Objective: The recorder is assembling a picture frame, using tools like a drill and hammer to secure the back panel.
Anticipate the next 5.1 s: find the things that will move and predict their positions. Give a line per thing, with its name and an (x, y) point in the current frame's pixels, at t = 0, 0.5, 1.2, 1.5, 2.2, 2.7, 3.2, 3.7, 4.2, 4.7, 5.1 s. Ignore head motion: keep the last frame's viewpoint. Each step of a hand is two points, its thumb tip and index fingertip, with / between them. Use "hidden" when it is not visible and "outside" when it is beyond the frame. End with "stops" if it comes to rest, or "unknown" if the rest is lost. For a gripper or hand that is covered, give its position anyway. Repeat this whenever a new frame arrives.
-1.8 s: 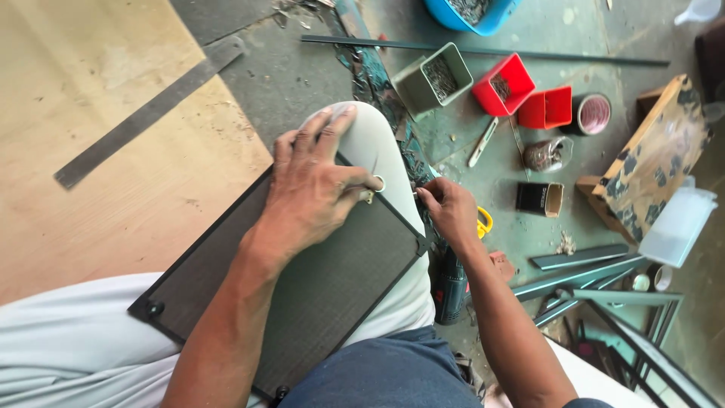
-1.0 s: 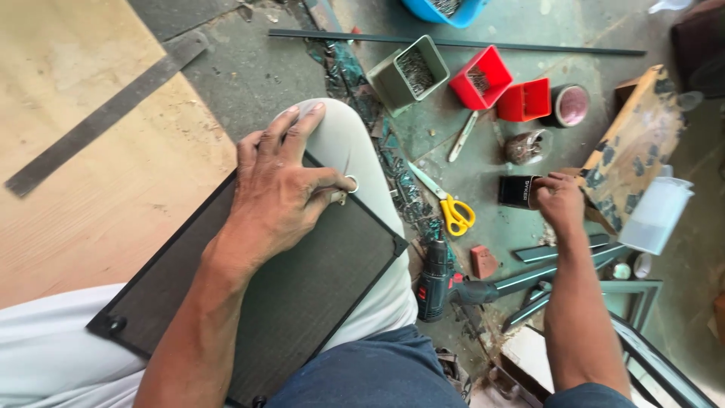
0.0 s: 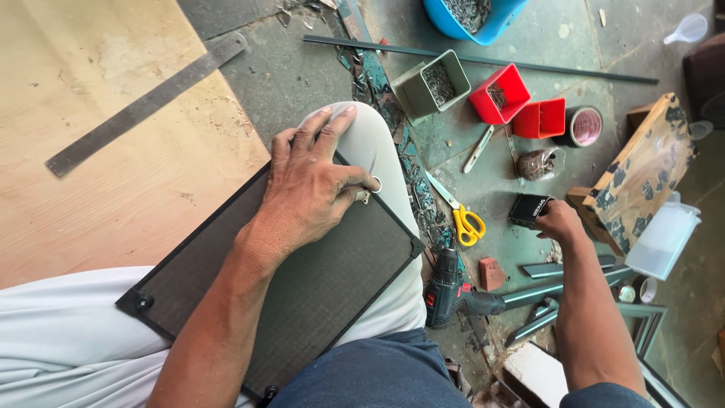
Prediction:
wooden-handled hammer: hidden hidden hidden hidden hidden hidden hidden hidden (440, 219) (483, 238) (545, 221)
small screw: hidden hidden hidden (458, 180) (376, 200) (369, 201) (362, 203) hidden hidden hidden hidden
right hand: (532, 219)/(535, 218) (554, 207)/(563, 211) (449, 141)/(453, 141) (473, 162)/(474, 159) (384, 209)/(389, 204) (366, 208)/(365, 198) (366, 210)/(371, 199) (423, 268)/(417, 250) (447, 261)/(447, 229) (477, 268)/(470, 244) (494, 250)/(504, 237)

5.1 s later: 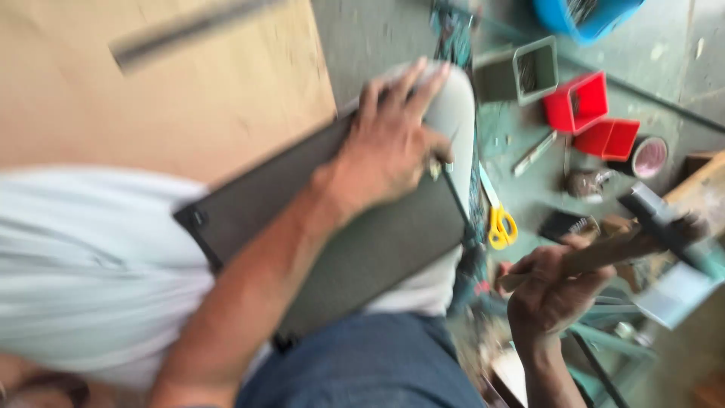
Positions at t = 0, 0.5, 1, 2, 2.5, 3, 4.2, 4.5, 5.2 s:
black picture frame: (323, 220) (330, 220) (328, 221) (330, 218) (331, 218) (331, 216) (327, 218) (327, 216) (338, 224)
black cordless drill: (467, 283) (467, 283) (478, 281) (542, 236) (530, 224) (536, 198) (504, 209) (496, 209) (545, 281)
left hand: (430, 170)/(445, 171) (440, 176)/(449, 172) (439, 172)/(450, 169) (432, 165)/(449, 169) (433, 166)/(448, 169) (432, 165)/(447, 168) (436, 161)/(445, 165) (435, 161)/(445, 166) (440, 186)/(452, 174)
right hand: (555, 259)/(570, 249) (453, 294)/(462, 269) (472, 312)/(496, 274) (561, 266)/(564, 242) (558, 259)/(559, 235) (560, 247)/(563, 232) (577, 261)/(568, 185) (573, 260)/(568, 181) (516, 287)/(542, 270)

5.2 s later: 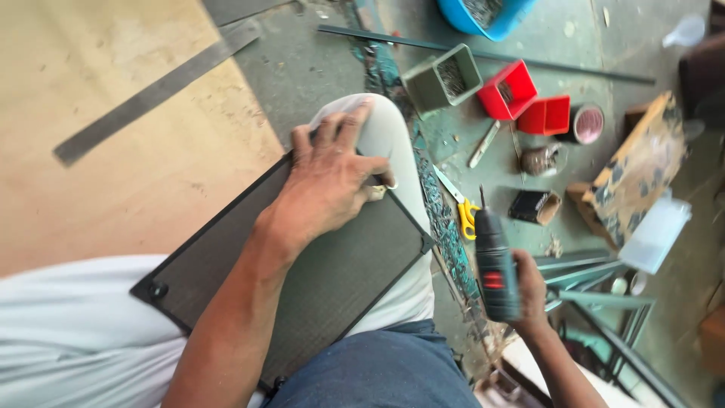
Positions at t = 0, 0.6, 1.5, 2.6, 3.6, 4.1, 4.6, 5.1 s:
black cordless drill: (496, 267) (440, 304) stops
wooden-handled hammer: hidden hidden hidden hidden hidden hidden (454, 220) (502, 249)
left hand: (377, 201)/(386, 187) (373, 205)/(394, 176) (316, 180)/(306, 225) (378, 194)/(382, 180) (373, 191)/(381, 184) (372, 195)/(380, 187) (371, 193)/(380, 191) (378, 198)/(385, 195)
right hand: (487, 277)/(506, 255) (469, 303)/(468, 274) (442, 180)/(447, 177) (398, 192)/(389, 171) (403, 272)/(409, 248) (412, 263)/(421, 241) (495, 243)/(492, 224) (479, 266)/(465, 235)

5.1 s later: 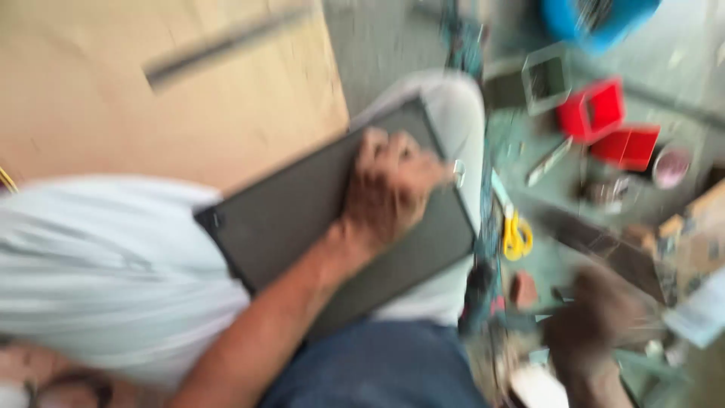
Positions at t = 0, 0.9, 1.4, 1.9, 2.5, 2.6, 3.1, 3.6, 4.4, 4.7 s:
wooden-handled hammer: (583, 255) (464, 314) hidden hidden hidden hidden hidden hidden hidden hidden
small screw: hidden hidden hidden hidden hidden hidden hidden (509, 140) (465, 183) (464, 181)
left hand: (445, 178)/(452, 177) (413, 157)/(401, 192) (419, 155)/(391, 189) (412, 141)/(392, 191) (440, 155)/(457, 100) (450, 163)/(457, 96) (458, 182)/(448, 97) (455, 206)/(434, 104) (343, 112)/(357, 65) (347, 115)/(355, 67)
right hand: (536, 271)/(529, 236) (484, 238)/(490, 226) (446, 170)/(451, 164) (566, 139)/(562, 134) (510, 150)/(520, 145) (506, 147)/(518, 143) (509, 131)/(518, 133) (530, 133)/(532, 133) (491, 176)/(486, 173) (481, 174)/(479, 170)

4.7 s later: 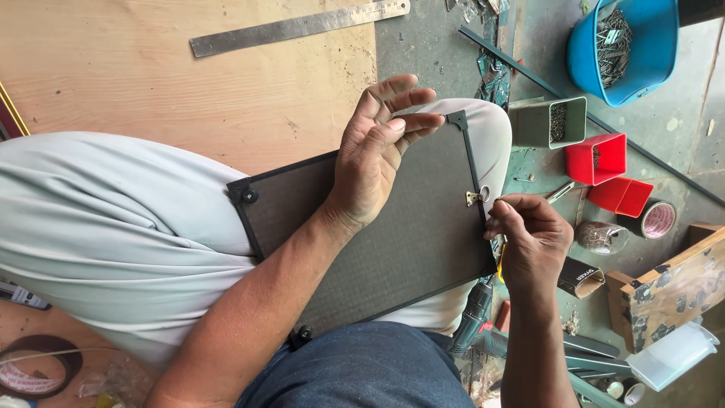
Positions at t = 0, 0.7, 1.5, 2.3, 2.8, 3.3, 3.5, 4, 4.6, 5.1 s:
black picture frame: (368, 228) (367, 221) (367, 217) (387, 213) (359, 223) (355, 222) (354, 222) (361, 220) (359, 204) (347, 220)
wooden-handled hammer: hidden hidden hidden hidden hidden hidden hidden (589, 244) (676, 303) hidden
small screw: (485, 209) (469, 189) hidden hidden hidden hidden hidden hidden hidden hidden
left hand: (399, 126)/(414, 84) (451, 177)/(480, 156) (455, 181)/(478, 155) (458, 236)/(471, 141) (450, 240)/(460, 145) (455, 239)/(463, 144) (455, 239)/(462, 146) (461, 240)/(469, 145) (461, 242)/(483, 160) (466, 231)/(478, 190)
right hand: (503, 204)/(501, 200) (474, 194)/(479, 188) (469, 194)/(474, 187) (476, 193)/(483, 188) (519, 205)/(523, 197) (467, 279)/(474, 261) (448, 289)/(452, 284) (561, 273)/(580, 240) (611, 297)/(608, 286) (458, 303)/(460, 289)

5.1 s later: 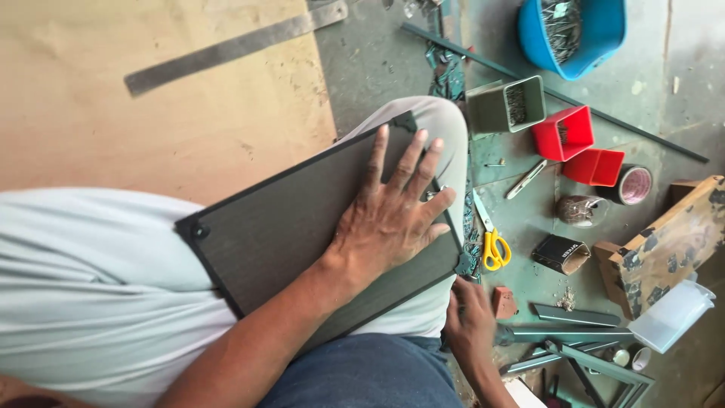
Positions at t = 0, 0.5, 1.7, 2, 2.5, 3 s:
black picture frame: (326, 236) (334, 240) (344, 235) (341, 237) (342, 240) (343, 244)
black cordless drill: (464, 314) (469, 312) (576, 236) (569, 232) (555, 224) (565, 226)
left hand: (445, 231)/(452, 189) (448, 226)/(455, 182) (441, 203)/(444, 192) (439, 199)/(457, 160) (432, 193)/(455, 157) (442, 211)/(461, 155)
right hand: (452, 298)/(452, 284) (481, 334)/(488, 298) (566, 268)/(571, 247) (579, 274)/(584, 250) (573, 264)/(581, 236) (575, 272)/(587, 236)

